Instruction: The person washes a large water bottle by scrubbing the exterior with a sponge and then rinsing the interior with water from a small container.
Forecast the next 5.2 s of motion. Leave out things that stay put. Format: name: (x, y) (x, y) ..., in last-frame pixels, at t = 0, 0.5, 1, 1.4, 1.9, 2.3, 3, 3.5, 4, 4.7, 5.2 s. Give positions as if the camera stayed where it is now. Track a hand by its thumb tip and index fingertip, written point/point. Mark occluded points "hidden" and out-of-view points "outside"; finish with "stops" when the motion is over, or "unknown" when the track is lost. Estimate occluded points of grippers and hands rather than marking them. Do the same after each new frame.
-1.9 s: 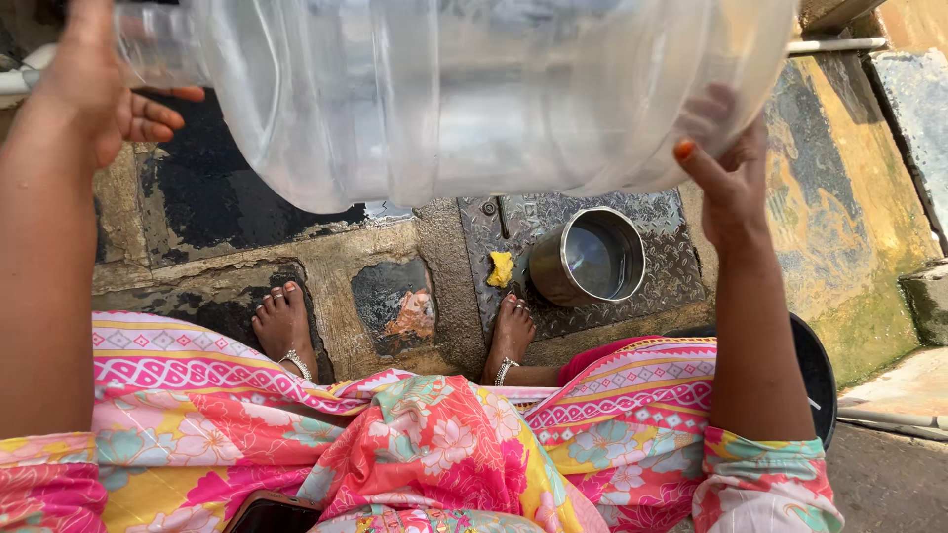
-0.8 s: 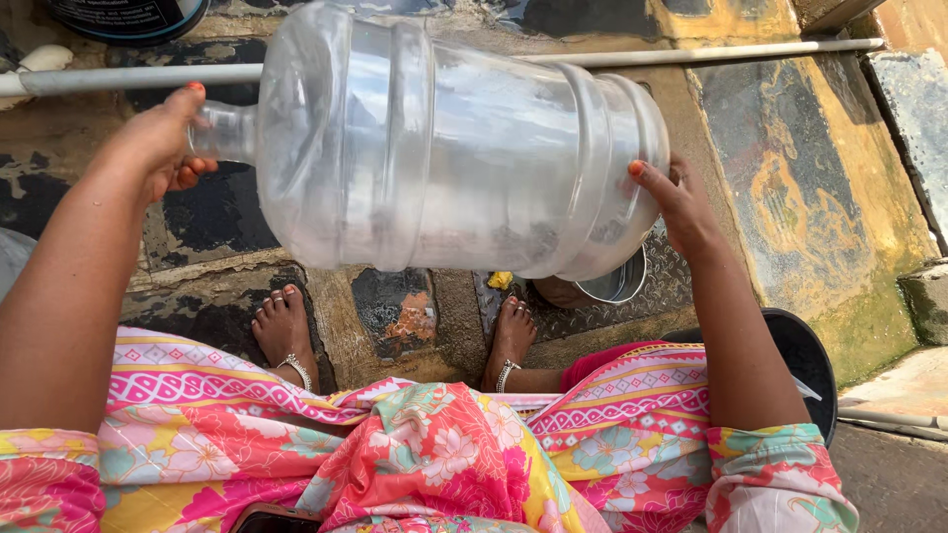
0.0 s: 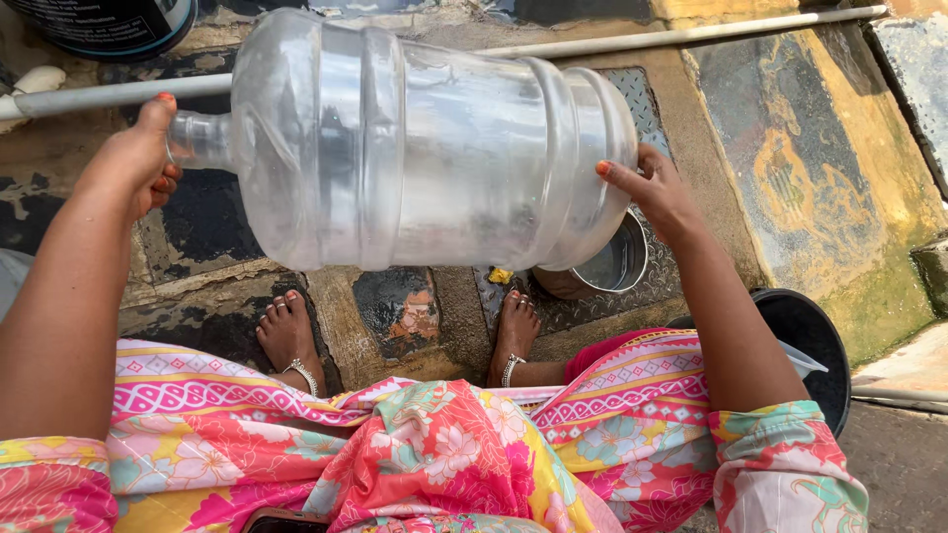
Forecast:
large clear plastic water bottle: (425, 152) (441, 62) (430, 99) (443, 81) (430, 77) (434, 114) (471, 51) (428, 99) (430, 138) (465, 63) (431, 145)
left hand: (169, 92)/(182, 146) (40, 32)/(133, 60) (103, 57)/(152, 113) (60, 45)/(148, 96) (41, 48)/(106, 65) (133, 63)/(178, 122) (60, 17)/(150, 40) (84, 36)/(137, 73) (139, 82)/(171, 136) (108, 49)/(171, 83) (166, 100)/(194, 148)
right hand: (603, 164)/(618, 141) (729, 145)/(736, 60) (644, 159)/(652, 115) (671, 159)/(666, 110) (672, 168)/(670, 112) (643, 146)/(635, 127) (737, 134)/(711, 64) (675, 140)/(633, 124) (623, 156)/(628, 133) (700, 145)/(726, 78) (615, 154)/(636, 142)

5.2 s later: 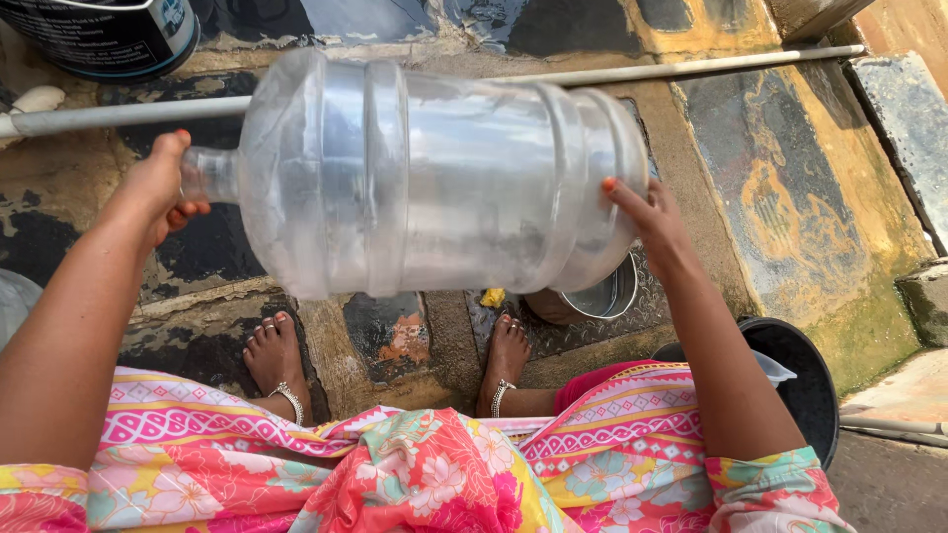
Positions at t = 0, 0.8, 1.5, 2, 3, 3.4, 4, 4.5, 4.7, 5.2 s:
large clear plastic water bottle: (432, 181) (444, 203) (441, 193) (442, 130) (437, 177) (468, 91) (438, 202) (438, 129) (441, 183) (490, 105)
left hand: (180, 135)/(203, 180) (205, 157)/(220, 176) (189, 145)/(211, 192) (110, 95)/(179, 142) (182, 140)/(208, 182) (38, 82)/(99, 63) (187, 143)/(208, 189) (97, 82)/(185, 132) (189, 135)/(213, 175) (133, 77)/(187, 87)
right hand: (610, 193)/(631, 180) (617, 179)/(639, 179) (626, 178)/(643, 176) (642, 192)/(655, 147) (627, 190)/(621, 175) (774, 177)/(738, 117) (611, 195)/(622, 191) (655, 199)/(666, 131) (622, 202)/(639, 178) (795, 159)/(743, 103)

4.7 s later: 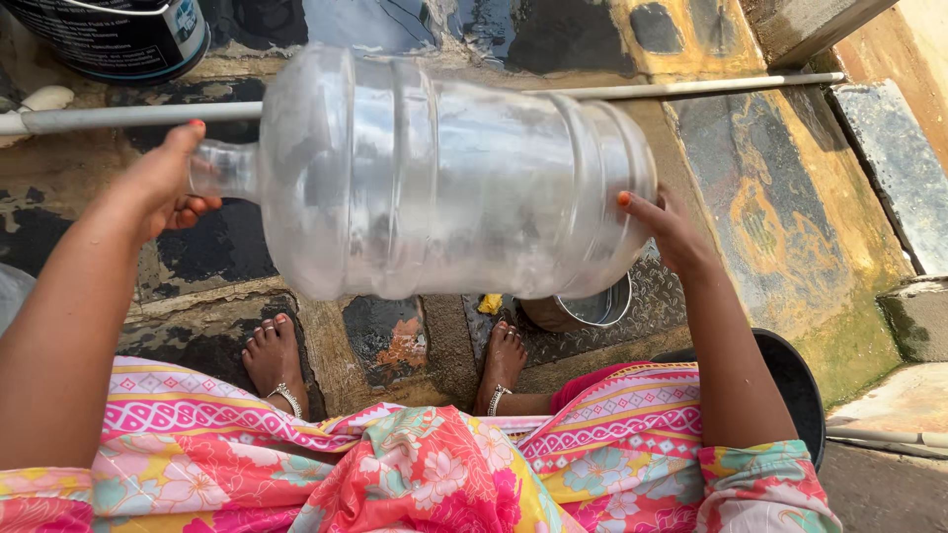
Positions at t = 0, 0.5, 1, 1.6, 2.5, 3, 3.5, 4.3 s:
large clear plastic water bottle: (444, 182) (497, 104) (437, 209) (460, 153) (448, 156) (475, 79) (438, 199) (430, 176)
left hand: (196, 130)/(218, 170) (147, 68)/(198, 80) (208, 162)/(225, 190) (195, 108)/(224, 150) (188, 112)/(214, 161) (94, 51)/(148, 54) (205, 139)/(228, 197) (175, 112)/(190, 141)
right hand: (621, 203)/(636, 181) (789, 161)/(739, 108) (601, 201)/(613, 192) (643, 192)/(653, 159) (628, 191)/(631, 163) (761, 170)/(725, 121) (603, 198)/(621, 194) (604, 191)/(606, 183)

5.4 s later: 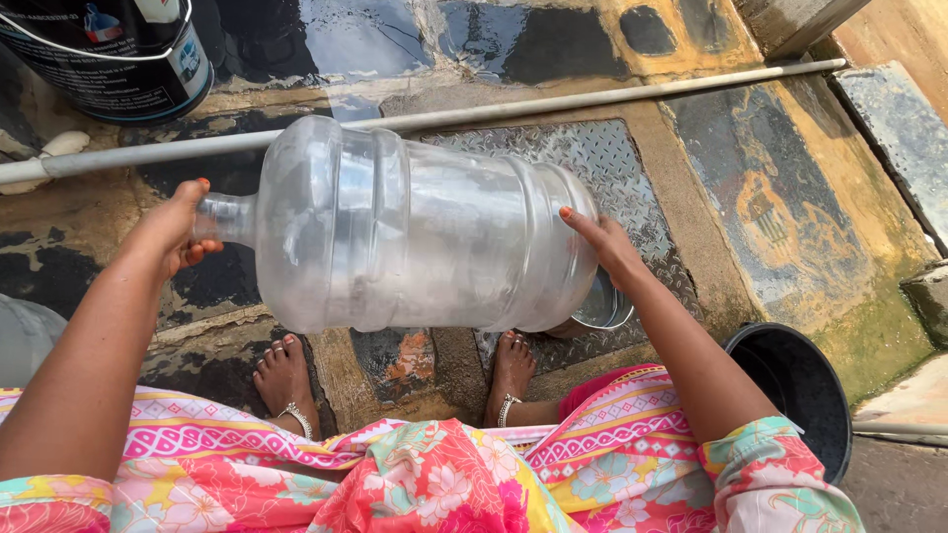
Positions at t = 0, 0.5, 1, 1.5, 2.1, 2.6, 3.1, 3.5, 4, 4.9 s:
large clear plastic water bottle: (418, 232) (395, 161) (380, 200) (307, 203) (331, 216) (327, 226) (397, 208) (381, 189) (516, 114) (425, 163)
left hand: (202, 176)/(217, 210) (112, 90)/(133, 100) (142, 110)/(149, 134) (292, 139)/(239, 144) (377, 199)/(405, 146) (313, 162)/(301, 109) (257, 178)/(237, 142) (256, 181)/(215, 150) (191, 146)/(214, 122) (287, 147)/(226, 66)
right hand: (571, 211)/(586, 215) (620, 185)/(562, 203) (588, 211)/(540, 249) (582, 193)/(544, 202) (469, 261)/(497, 179) (365, 163)/(394, 122) (531, 147)/(538, 127) (456, 127)/(477, 109) unknown

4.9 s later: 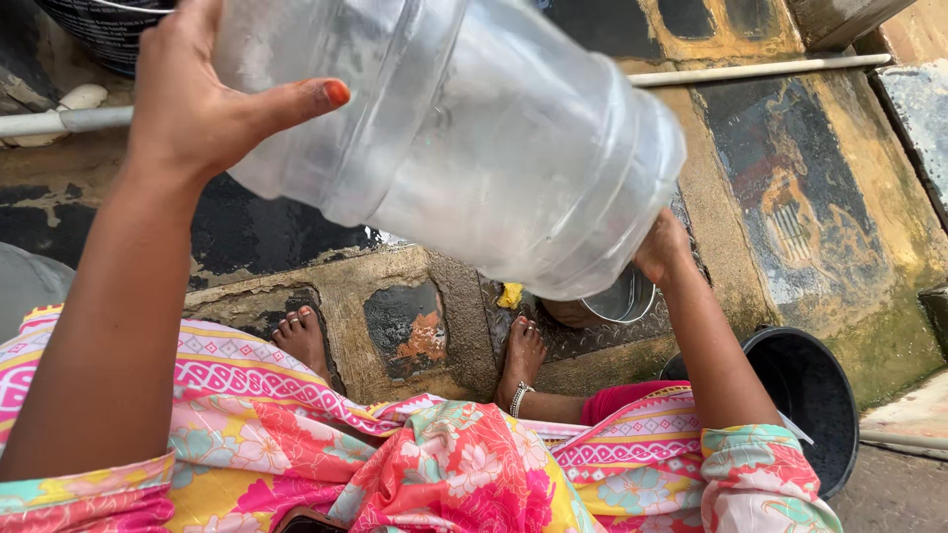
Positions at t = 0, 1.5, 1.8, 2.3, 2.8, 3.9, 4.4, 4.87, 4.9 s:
large clear plastic water bottle: (459, 133) (472, 132) (446, 199) (484, 115) (459, 150) (496, 119) (444, 183) (457, 163) (453, 164)
left hand: (335, 105)/(274, 11) (212, 34)/(238, 21) (348, 118)/(304, 134) (239, 42)/outside (318, 71)/(283, 86) (197, 9)/outside (332, 84)/(308, 93) (322, 67)/(309, 65) (322, 68)/(309, 68)
right hand: (657, 201)/(631, 200) (732, 183)/(699, 177) (644, 222)/(619, 236) (745, 172)/(712, 155) (678, 205)/(648, 205) (779, 183)/(740, 157) (646, 225)/(617, 237) (673, 207)/(653, 212) (671, 207)/(649, 214)

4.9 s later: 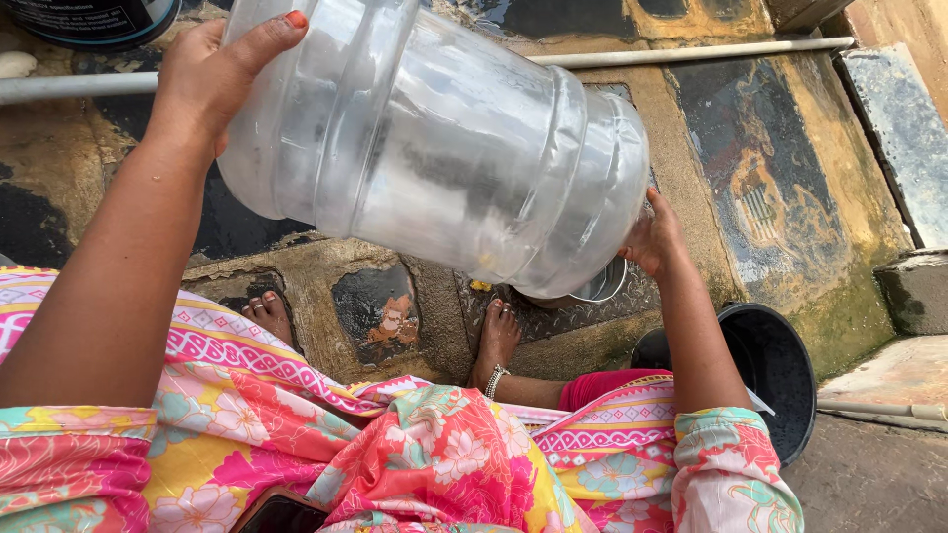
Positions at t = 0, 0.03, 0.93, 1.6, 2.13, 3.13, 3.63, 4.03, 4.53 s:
large clear plastic water bottle: (437, 145) (433, 145) (424, 146) (451, 143) (455, 108) (444, 130) (488, 64) (450, 143) (468, 72)
left hand: (291, 35)/(278, 35) (291, 36)/(277, 38) (279, 36)/(262, 42) (325, 66)/(307, 56) (270, 49)/outside (311, 57)/(253, 38) outside (327, 62)/(270, 36) (206, 6)/outside
right hand: (652, 193)/(632, 198) (650, 193)/(628, 200) (643, 187)/(612, 202) (669, 180)/(636, 201) (685, 163)/(658, 168) (666, 178)/(625, 195) (720, 158)/(688, 138) (653, 189)/(622, 206) (736, 160)/(702, 143)

